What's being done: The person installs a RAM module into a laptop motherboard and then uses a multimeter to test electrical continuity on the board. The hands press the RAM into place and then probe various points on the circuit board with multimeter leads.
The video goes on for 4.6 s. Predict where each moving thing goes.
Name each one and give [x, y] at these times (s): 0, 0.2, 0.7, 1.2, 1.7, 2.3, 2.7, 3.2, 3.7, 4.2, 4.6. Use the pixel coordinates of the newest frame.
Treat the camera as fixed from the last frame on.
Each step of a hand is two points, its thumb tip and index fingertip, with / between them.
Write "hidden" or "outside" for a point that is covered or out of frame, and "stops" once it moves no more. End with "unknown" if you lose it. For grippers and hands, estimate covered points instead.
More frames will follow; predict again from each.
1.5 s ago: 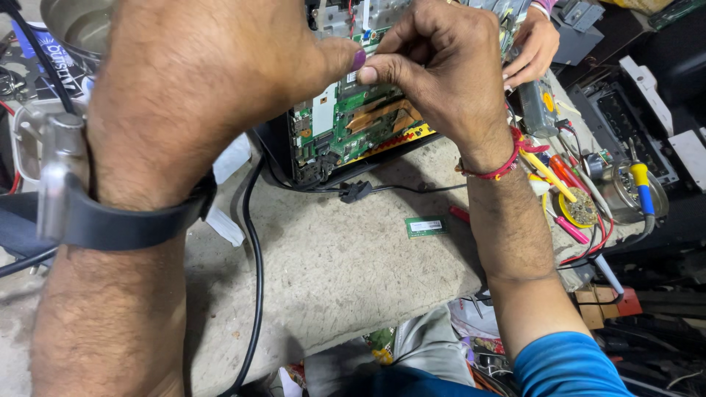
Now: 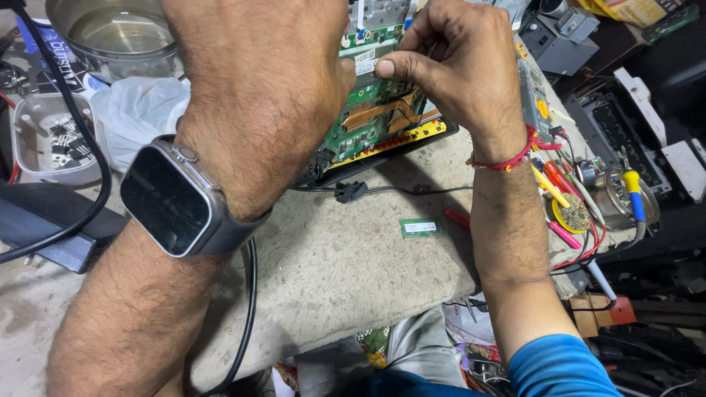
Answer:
left hand: [335, 58]/[328, 10] [338, 51]/[333, 25] [350, 41]/[316, 4] [336, 49]/[325, 14] [326, 60]/[318, 28] [326, 54]/[325, 17] [330, 53]/[316, 41] [319, 60]/[302, 58] [303, 65]/[297, 75] [308, 68]/[295, 14] [335, 52]/outside
right hand: [384, 67]/[412, 56] [388, 61]/[415, 57] [368, 68]/[403, 68] [381, 67]/[414, 61] [379, 64]/[421, 61] [380, 62]/[421, 60] [387, 65]/[419, 65] [375, 65]/[410, 64] [390, 66]/[417, 62] [385, 70]/[414, 64] [381, 65]/[418, 67]

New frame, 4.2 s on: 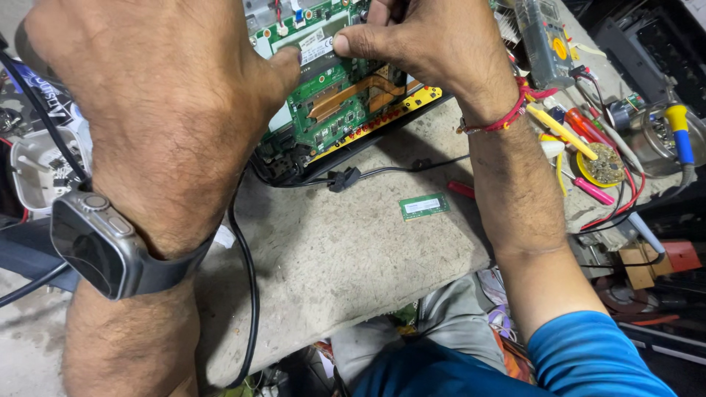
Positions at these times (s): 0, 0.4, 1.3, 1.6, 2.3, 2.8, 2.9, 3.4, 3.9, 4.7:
opened laptop with green motherboard: [334, 72] [333, 73] [335, 76] [335, 75] [322, 80] [320, 74] [322, 73] [330, 70] [332, 70] [341, 60]
left hand: [249, 62]/[213, 6] [273, 39]/outside [276, 44]/outside [275, 41]/outside [270, 38]/[248, 5] [258, 34]/[244, 17] [264, 34]/[235, 22] [272, 52]/[234, 2] [258, 42]/outside [286, 53]/outside
right hand: [344, 44]/[378, 31] [338, 40]/[381, 34] [337, 45]/[379, 38] [338, 45]/[381, 38] [325, 42]/[366, 35] [336, 39]/[377, 39] [332, 39]/[372, 33] [339, 39]/[384, 31] stops

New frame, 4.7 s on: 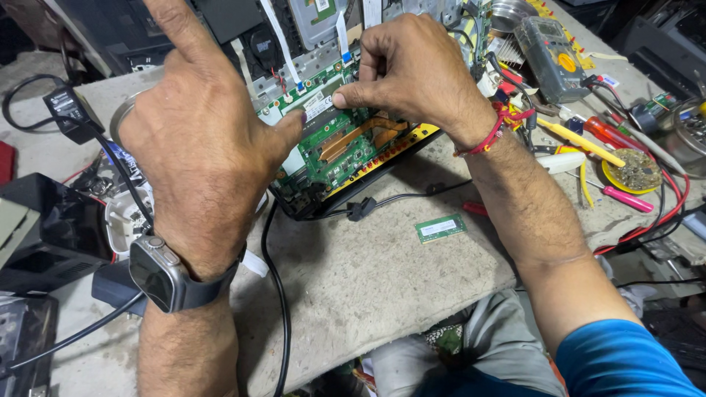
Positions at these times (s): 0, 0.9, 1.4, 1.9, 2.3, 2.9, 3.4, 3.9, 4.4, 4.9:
opened laptop with green motherboard: [338, 119] [340, 125] [341, 125] [349, 123] [338, 126] [342, 126] [340, 123] [336, 129] [332, 130] [329, 131]
left hand: [295, 119]/outside [283, 117]/outside [289, 116]/outside [299, 116]/outside [295, 108]/outside [298, 119]/outside [291, 112]/outside [297, 118]/outside [289, 117]/[213, 94] [280, 110]/[218, 92]

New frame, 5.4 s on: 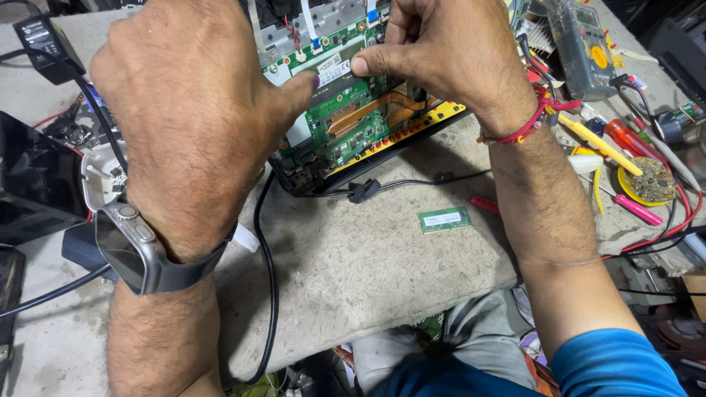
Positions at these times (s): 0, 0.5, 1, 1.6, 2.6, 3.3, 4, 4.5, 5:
left hand: [305, 68]/[217, 30] [303, 72]/[220, 37] [299, 72]/[218, 36] [300, 77]/[217, 31] [296, 75]/[217, 33] [297, 82]/[223, 38] [295, 81]/[236, 26] [288, 74]/[263, 39] [292, 74]/[257, 25]

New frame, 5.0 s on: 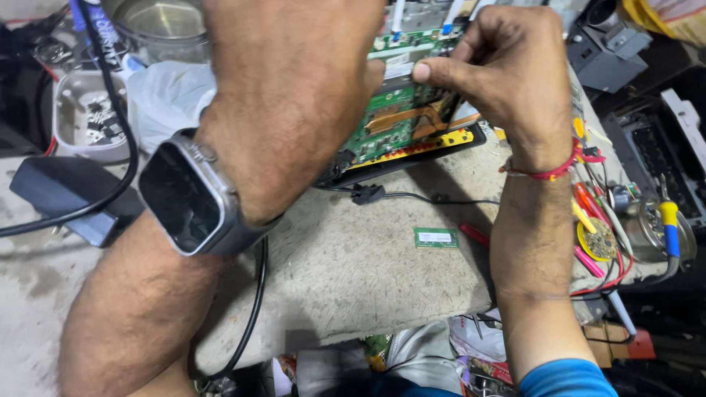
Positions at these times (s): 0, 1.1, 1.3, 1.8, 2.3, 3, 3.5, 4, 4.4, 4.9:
opened laptop with green motherboard: [404, 97] [421, 93] [420, 98] [413, 95] [412, 103] [415, 102] [418, 106] [424, 105] [421, 104] [419, 103]
green RAM module with white label: [398, 68] [399, 71] [408, 72] [407, 69] [406, 75] [408, 75] [407, 75] [413, 76] [408, 76] [407, 75]
left hand: [378, 59]/[375, 1] [362, 56]/outside [373, 75]/outside [366, 96]/outside [363, 74]/outside [336, 20]/[320, 21] outside/[323, 7] outside/[343, 5] [359, 3]/[333, 10] [354, 8]/[328, 17]
right hand: [421, 67]/[461, 71] [469, 37]/[484, 37] [441, 40]/[469, 56] [420, 94]/[466, 78] [421, 92]/[443, 79] [427, 100]/[421, 78] [422, 110]/[413, 84] [402, 126]/[412, 88] [414, 137]/[407, 85] [418, 143]/[408, 83]

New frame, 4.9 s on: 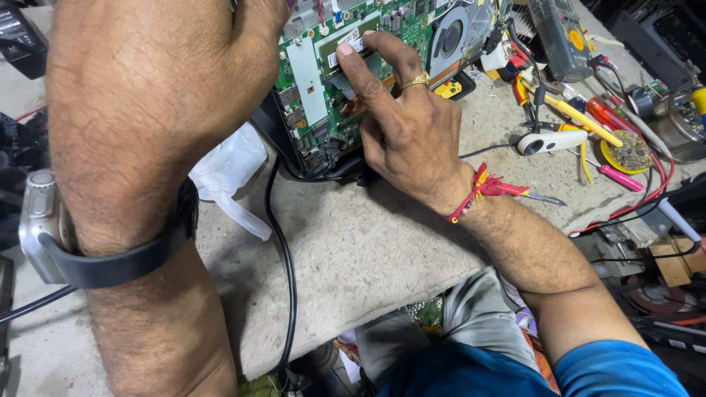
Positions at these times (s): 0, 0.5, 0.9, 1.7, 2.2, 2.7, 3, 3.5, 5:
left hand: outside/[240, 13] [256, 4]/[246, 1] [263, 7]/outside [325, 39]/outside [310, 30]/outside [302, 35]/outside [296, 41]/outside [299, 38]/outside [287, 51]/outside
right hand: [386, 112]/[349, 54] [381, 114]/[349, 56] [375, 114]/[349, 54] [356, 129]/[352, 53] [355, 133]/[350, 58] [356, 129]/[349, 61] [343, 143]/[345, 56] [313, 168]/[341, 64] [313, 165]/[341, 66]

